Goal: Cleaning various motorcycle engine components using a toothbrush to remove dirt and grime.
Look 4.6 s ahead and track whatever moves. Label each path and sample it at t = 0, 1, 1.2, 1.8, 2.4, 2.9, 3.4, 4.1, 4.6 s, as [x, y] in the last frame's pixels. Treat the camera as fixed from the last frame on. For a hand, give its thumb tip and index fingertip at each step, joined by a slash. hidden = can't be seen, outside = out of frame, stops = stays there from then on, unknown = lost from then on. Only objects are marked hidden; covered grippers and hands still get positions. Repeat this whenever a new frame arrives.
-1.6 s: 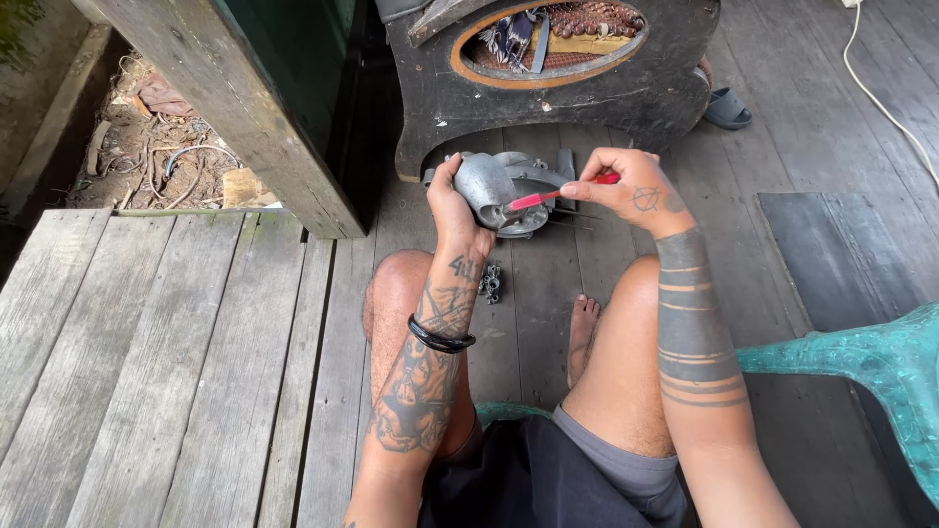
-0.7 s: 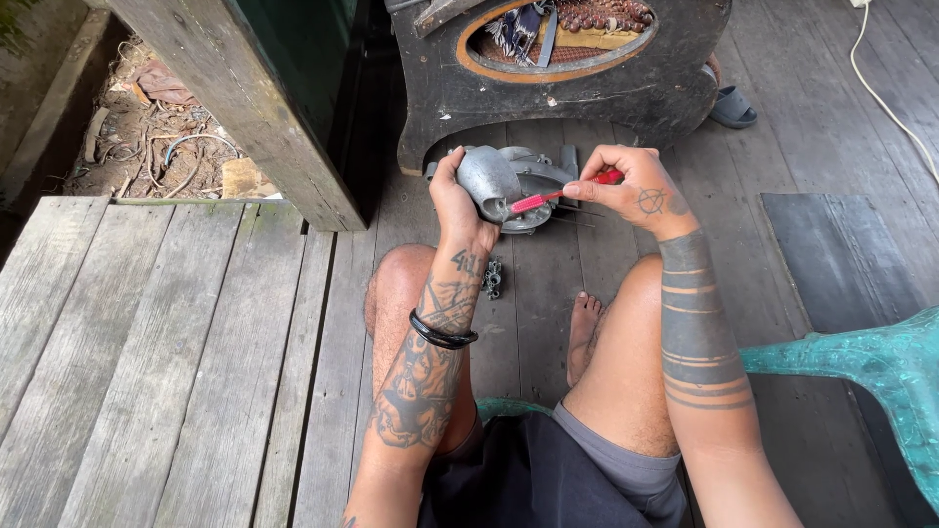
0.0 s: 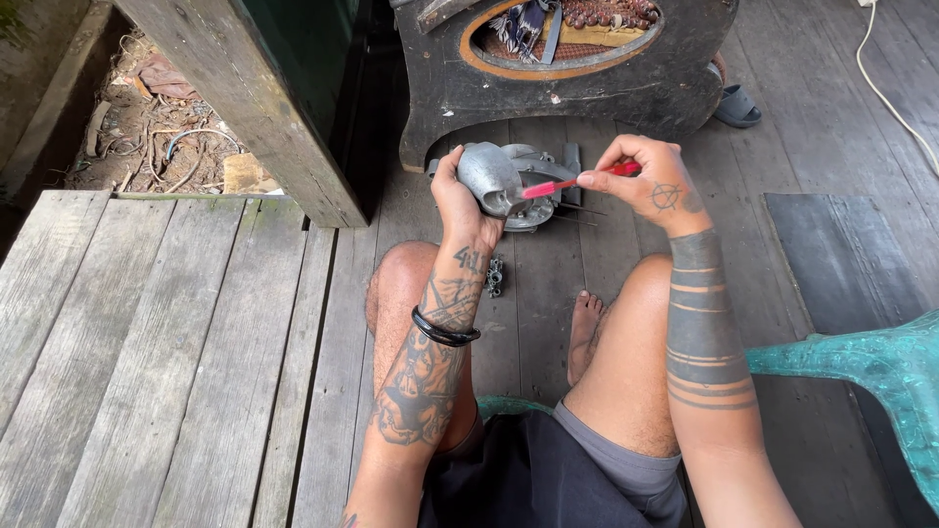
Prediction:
red and pink toothbrush: [578, 180] [577, 157] [557, 181] [564, 166] [563, 164] [567, 168] [562, 166] [568, 174] [564, 179]
domed metal engine cover with spring lever: [490, 177] [470, 178] [470, 178] [468, 178] [469, 177] [472, 177] [480, 179] stops
left hand: [460, 149]/[470, 154] [437, 166]/[459, 158] [440, 167]/[459, 157] [439, 168]/[458, 158] [437, 166]/[457, 158] [438, 165]/[464, 160] [438, 159]/[465, 159] [445, 157]/[466, 160] [447, 154]/[468, 157]
right hand: [580, 180]/[598, 176] [578, 155]/[600, 158] [559, 177]/[580, 172] [565, 165]/[587, 163] [564, 163]/[587, 163] [568, 167]/[591, 167] [565, 165]/[588, 166] [571, 174]/[592, 171] [568, 178]/[589, 175]

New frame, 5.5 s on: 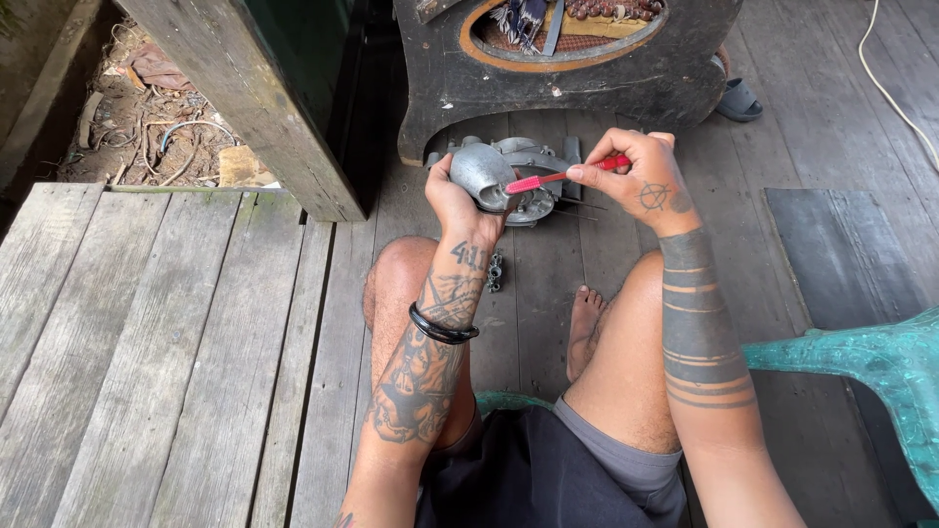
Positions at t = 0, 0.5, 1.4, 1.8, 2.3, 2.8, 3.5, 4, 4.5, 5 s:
red and pink toothbrush: [565, 175] [572, 166] [564, 170] [564, 174] [561, 168] [569, 170] [569, 164] [575, 156] [571, 159] [566, 162]
right hand: [572, 173]/[593, 169] [577, 167]/[597, 165] [567, 166]/[595, 168] [564, 172]/[591, 171] [557, 163]/[586, 159] [564, 166]/[594, 159] [564, 160]/[596, 156] [574, 151]/[602, 153] [570, 155]/[601, 156] [566, 158]/[595, 159]

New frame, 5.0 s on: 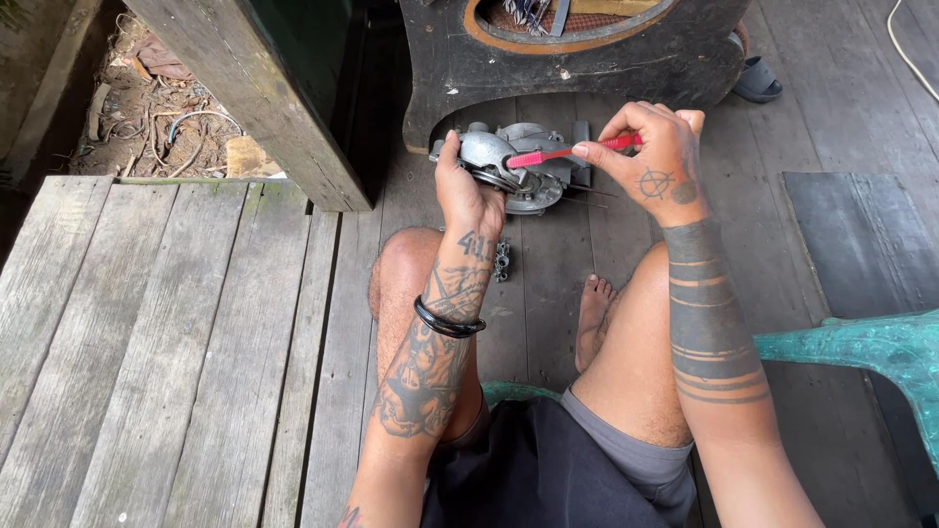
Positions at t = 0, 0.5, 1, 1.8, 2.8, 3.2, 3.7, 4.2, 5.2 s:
red and pink toothbrush: [572, 151] [571, 151] [580, 158] [576, 154] [577, 160] [574, 164] [588, 136] [590, 143] [586, 129]
domed metal engine cover with spring lever: [490, 161] [489, 159] [489, 158] [499, 165] [506, 168] [513, 169] [517, 168] [522, 170] [509, 154]
left hand: [449, 129]/[465, 131] [451, 124]/[466, 132] [445, 126]/[468, 129] [465, 136]/[482, 128] [474, 135]/[488, 133] [484, 129]/[503, 133] [467, 123]/[498, 128] [489, 117]/[504, 116] [497, 117]/[473, 96]
right hand: [571, 147]/[602, 147] [577, 148]/[606, 154] [578, 154]/[610, 156] [572, 155]/[604, 152] [575, 159]/[604, 155] [572, 166]/[600, 159] [590, 135]/[616, 134] [594, 141]/[615, 133] [591, 125]/[617, 138]

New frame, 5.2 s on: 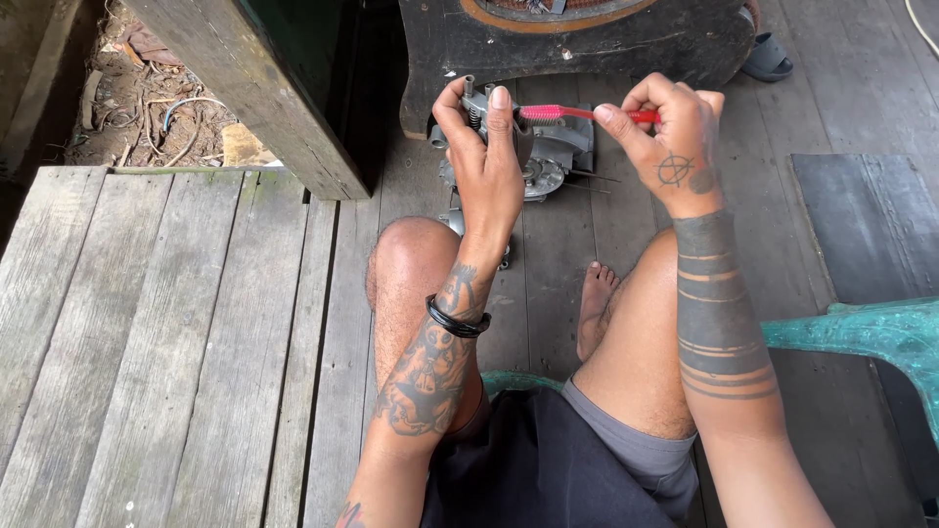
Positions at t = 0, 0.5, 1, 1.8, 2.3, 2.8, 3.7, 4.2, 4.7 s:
red and pink toothbrush: [590, 114] [604, 122] [606, 124] [615, 118] [617, 116] [610, 128] [617, 116] [607, 128] [609, 126]
domed metal engine cover with spring lever: [509, 142] [521, 151] [520, 149] [523, 154] [526, 161] [522, 152] stops
left hand: [497, 103]/[471, 81] [508, 103]/[509, 91] [514, 102]/[507, 88] [511, 105]/[514, 93] [514, 105]/[526, 107] [516, 106]/[517, 94] [507, 103]/[511, 94] [510, 106]/[512, 97] [515, 107]/[510, 97]
right hand: [595, 111]/[622, 124] [599, 119]/[637, 116] [605, 120]/[639, 125] [611, 116]/[652, 115] [617, 112]/[655, 112] [606, 125]/[644, 122] [612, 115]/[655, 116] [599, 126]/[641, 123] [607, 124]/[645, 123]

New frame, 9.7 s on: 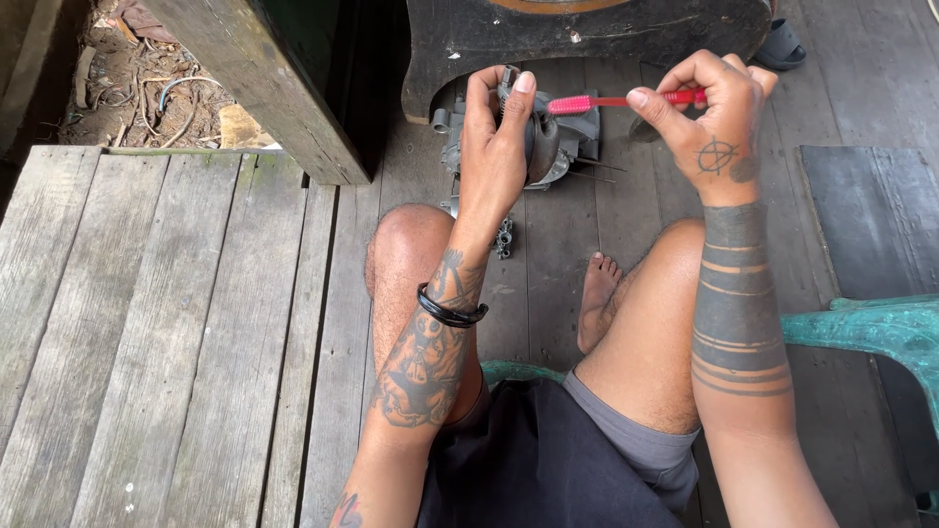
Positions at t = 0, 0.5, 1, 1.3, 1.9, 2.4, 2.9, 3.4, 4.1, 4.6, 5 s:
red and pink toothbrush: [625, 101] [618, 101] [638, 112] [643, 132] [669, 151] [754, 138] [671, 142] [614, 125] [641, 104] [620, 98] [642, 77]
domed metal engine cover with spring lever: [530, 139] [530, 139] [534, 153] [538, 175] [567, 212] [595, 217] [548, 203] [513, 196] [520, 192] [506, 186] [515, 187]
left hand: [523, 88]/[521, 79] [523, 89]/[519, 79] [514, 92]/[533, 99] [540, 109]/[552, 118] [583, 139]/[599, 165] [596, 207]/[582, 144] [565, 222]/[527, 121] [531, 205]/[501, 131] [540, 196]/[513, 127] [528, 194]/[493, 115] [530, 183]/[506, 116]
right hand: [628, 95]/[660, 102] [621, 96]/[653, 103] [641, 108]/[667, 105] [641, 131]/[673, 123] [667, 150]/[704, 141] [763, 136]/[794, 134] [653, 140]/[697, 134] [593, 137]/[628, 120] [609, 115]/[650, 102] [571, 113]/[618, 97] [609, 85]/[657, 71]

